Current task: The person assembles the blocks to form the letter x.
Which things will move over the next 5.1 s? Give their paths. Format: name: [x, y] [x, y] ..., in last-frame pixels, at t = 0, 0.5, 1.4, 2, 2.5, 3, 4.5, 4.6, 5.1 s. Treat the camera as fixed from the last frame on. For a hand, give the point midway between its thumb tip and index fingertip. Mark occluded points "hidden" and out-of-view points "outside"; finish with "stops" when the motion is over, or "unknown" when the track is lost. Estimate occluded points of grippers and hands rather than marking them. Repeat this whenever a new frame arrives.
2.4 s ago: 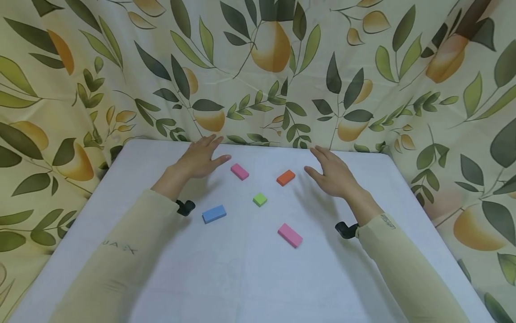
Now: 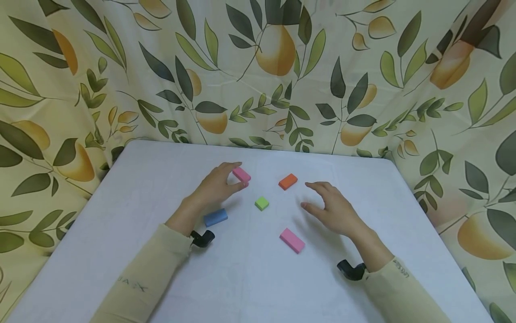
pink rectangular block: [292, 240] [292, 240] [292, 240] [292, 240] [291, 239] [291, 238] [289, 232] stops
left hand: [253, 173] [258, 183] [265, 192] [269, 198] stops
right hand: [313, 194] [309, 204] [305, 223] [302, 235] [300, 239] [299, 238] [297, 232] stops

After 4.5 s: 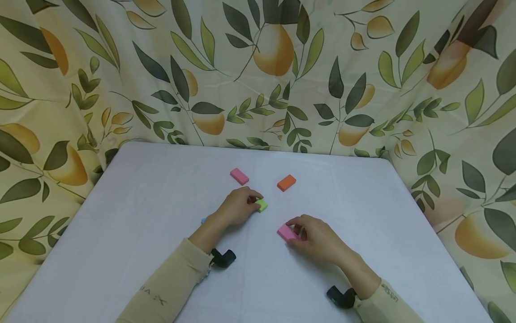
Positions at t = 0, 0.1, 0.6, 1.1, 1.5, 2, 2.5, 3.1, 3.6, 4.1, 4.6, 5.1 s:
pink rectangular block: [288, 234] [288, 233] [287, 232] [285, 229] [284, 227] [282, 224] [281, 223] [279, 221] [277, 220] [276, 219] stops
right hand: [296, 234] [296, 234] [295, 231] [294, 229] [293, 228] [291, 225] [290, 224] [287, 222] [286, 220] [284, 219] stops

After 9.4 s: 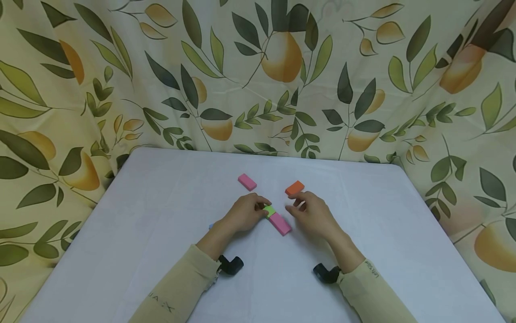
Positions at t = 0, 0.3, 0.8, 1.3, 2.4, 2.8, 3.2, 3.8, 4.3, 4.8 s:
right hand: [297, 204] [300, 200] [305, 193] [308, 190] [309, 186] [309, 185] [309, 185] [307, 184] stops

